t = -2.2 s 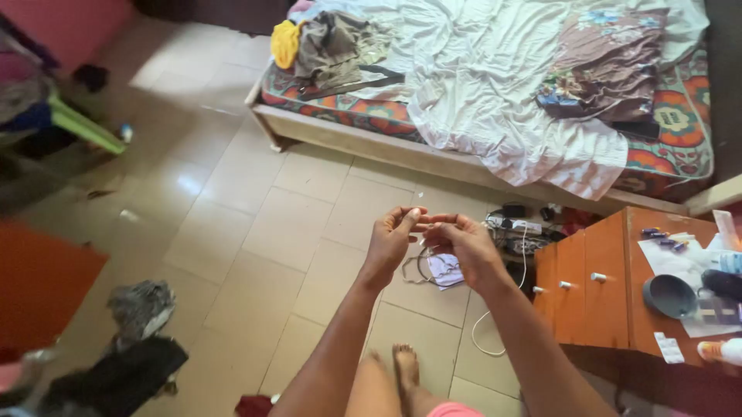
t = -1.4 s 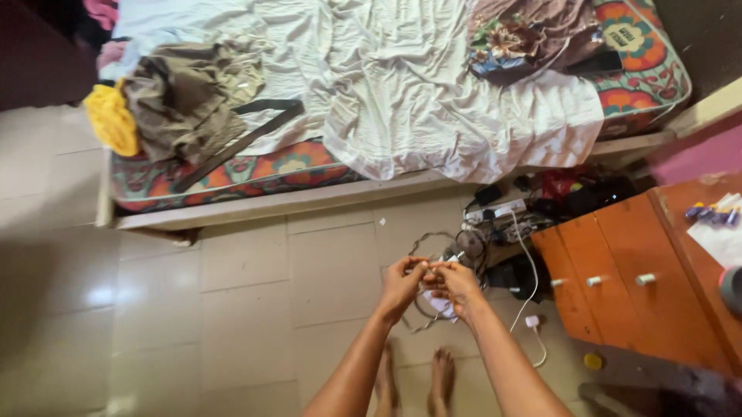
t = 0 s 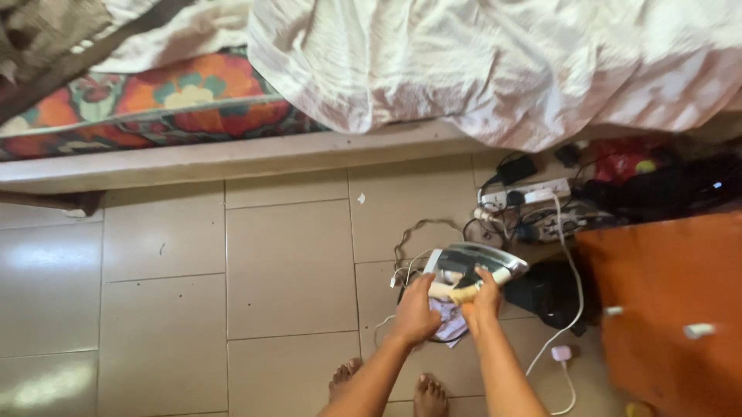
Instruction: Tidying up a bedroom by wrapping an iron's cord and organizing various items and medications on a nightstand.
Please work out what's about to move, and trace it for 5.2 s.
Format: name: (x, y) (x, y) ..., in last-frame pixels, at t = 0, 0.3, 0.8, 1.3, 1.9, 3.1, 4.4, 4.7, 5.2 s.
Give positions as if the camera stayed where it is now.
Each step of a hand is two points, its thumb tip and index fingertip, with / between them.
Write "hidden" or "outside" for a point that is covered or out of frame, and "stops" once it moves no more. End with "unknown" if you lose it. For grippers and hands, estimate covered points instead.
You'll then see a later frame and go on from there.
clothes iron with cord: (470, 270) (502, 325) hidden hidden hidden hidden hidden hidden hidden
left hand: (430, 310)/(431, 277) (475, 397)/(489, 345) unknown
right hand: (478, 268)/(477, 267) (521, 320)/(505, 316) unknown

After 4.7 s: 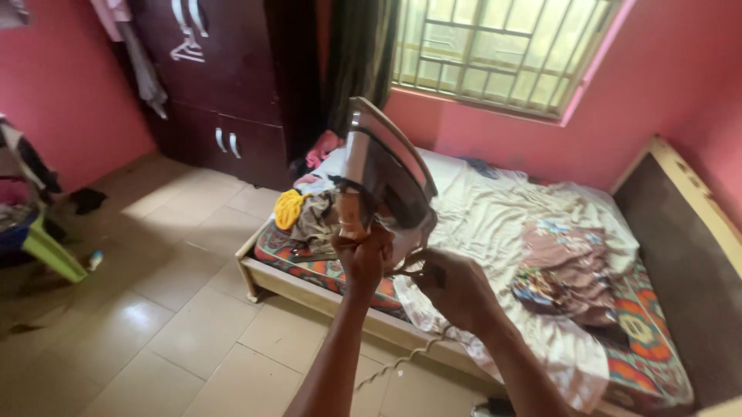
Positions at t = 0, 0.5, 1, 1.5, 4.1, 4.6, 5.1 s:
clothes iron with cord: (387, 183) (286, 192) (197, 160) (165, 92) outside outside outside
left hand: (387, 233)/(383, 244) (282, 221)/(273, 221) (195, 188)/(182, 195) (144, 106)/(142, 119) outside outside outside
right hand: (416, 282)/(413, 264) (339, 255)/(346, 239) (283, 181)/(282, 173) (208, 196)/(203, 190) unknown

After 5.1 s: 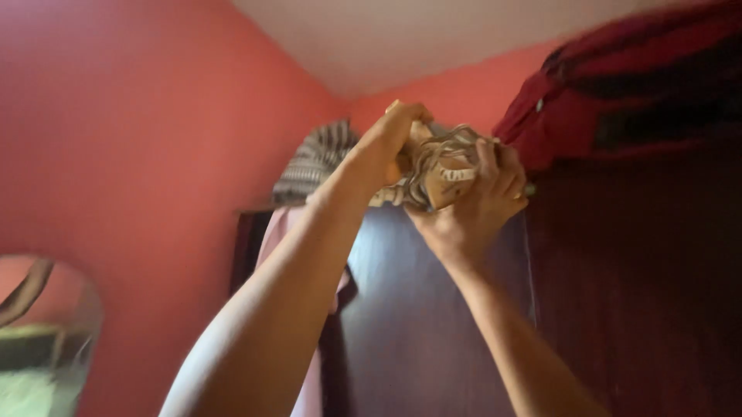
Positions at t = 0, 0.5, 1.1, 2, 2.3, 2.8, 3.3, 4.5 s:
clothes iron with cord: (443, 164) (455, 124) (464, 110) (448, 121) (459, 108) (461, 115) (461, 115) hidden
left hand: (428, 112)/(430, 128) (433, 91)/(429, 99) (453, 101)/(424, 85) (463, 161)/(465, 121) (473, 134)/(477, 116) (518, 177)/(488, 132) (563, 179)/(564, 162) unknown
right hand: (403, 184)/(474, 141) (437, 130)/(477, 82) (460, 96)/(516, 53) (474, 132)/(484, 107) (475, 122)/(480, 106) (511, 178)/(501, 141) (579, 225)/(554, 176) unknown

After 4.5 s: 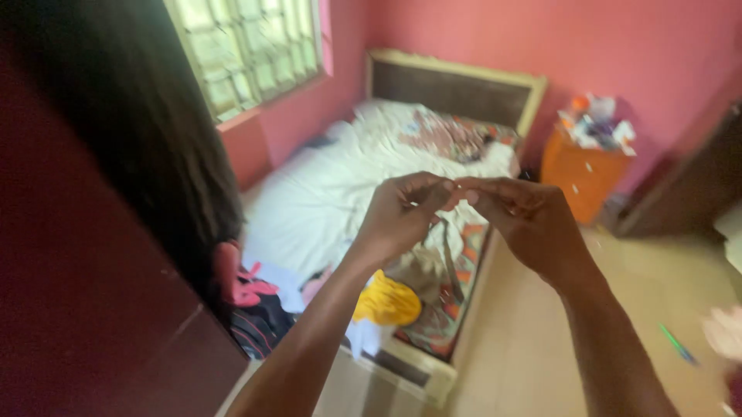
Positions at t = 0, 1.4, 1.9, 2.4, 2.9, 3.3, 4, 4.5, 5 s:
dark belt: (449, 257) (449, 257) (449, 257) (449, 257) (425, 255) (429, 252) (465, 199) (510, 126) (603, 121)
left hand: (448, 187)/(458, 195) (570, 195)/(575, 206) (508, 195)/(511, 201) (457, 225)/(455, 229) (442, 234)/(436, 239) (437, 238)/(428, 243) (426, 204)/(439, 200) (525, 132)/(529, 132) (581, 122)/(593, 127)
right hand: (473, 199)/(461, 185) (583, 199)/(574, 196) (518, 196)/(512, 196) (456, 233)/(453, 235) (443, 251)/(438, 249) (435, 261)/(433, 257) (487, 182)/(477, 170) (532, 123)/(510, 137) (611, 89)/(587, 94)

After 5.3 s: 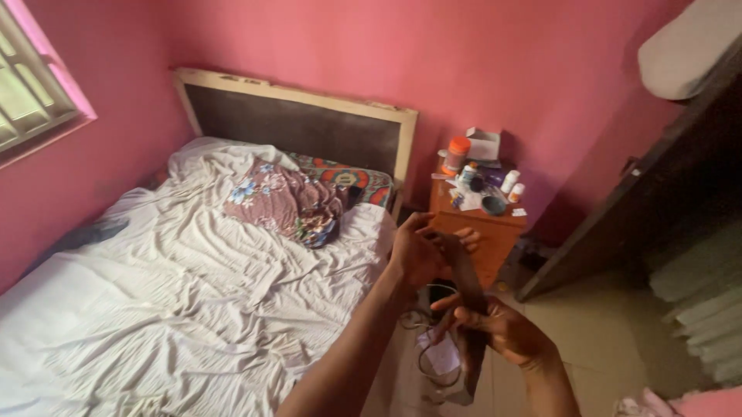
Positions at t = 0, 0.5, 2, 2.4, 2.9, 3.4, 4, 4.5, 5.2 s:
dark belt: (468, 303) (542, 249) (575, 133) (601, 105) (614, 66) (663, 37) (735, 5) outside outside
brown wooden door: (626, 197) (626, 197) (702, 78) (730, 48) outside outside outside outside outside
left hand: (431, 215)/(454, 231) (562, 215)/(556, 205) (633, 59)/(630, 65) (665, 20)/(662, 33) outside outside outside outside outside
right hand: (464, 308)/(439, 307) (595, 212)/(551, 212) (641, 112)/(647, 96) (651, 99)/(654, 96) (699, 68)/(705, 60) outside outside outside outside

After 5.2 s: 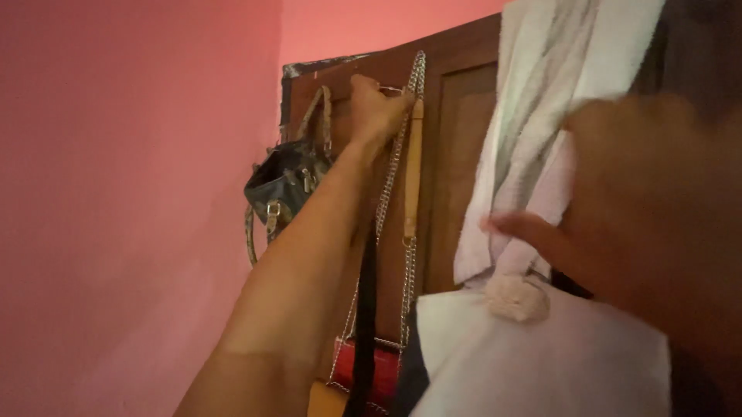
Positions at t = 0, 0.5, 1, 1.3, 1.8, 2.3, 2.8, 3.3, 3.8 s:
dark belt: (366, 295) (325, 273) (338, 296) (350, 287) (381, 286) (374, 281) (351, 311) hidden hidden
brown wooden door: (452, 185) (476, 239) (459, 256) (463, 256) (485, 253) (484, 256) (469, 243) (422, 144) (422, 144)
left hand: (409, 94)/(376, 83) (375, 74)/(352, 71) (363, 101)/(347, 104) (364, 101)/(351, 110) (389, 100)/(377, 103) (385, 102)/(369, 114) (405, 159)/(392, 142) (271, 178)/(280, 178) (57, 310)/(90, 306)
right hand: (469, 264)/(487, 188) (460, 222)/(434, 178) (448, 251)/(420, 214) (450, 236)/(421, 202) (438, 233)/(414, 206) (439, 223)/(422, 202) (423, 205)/(426, 193) (303, 205)/(300, 200) (98, 339)/(135, 341)

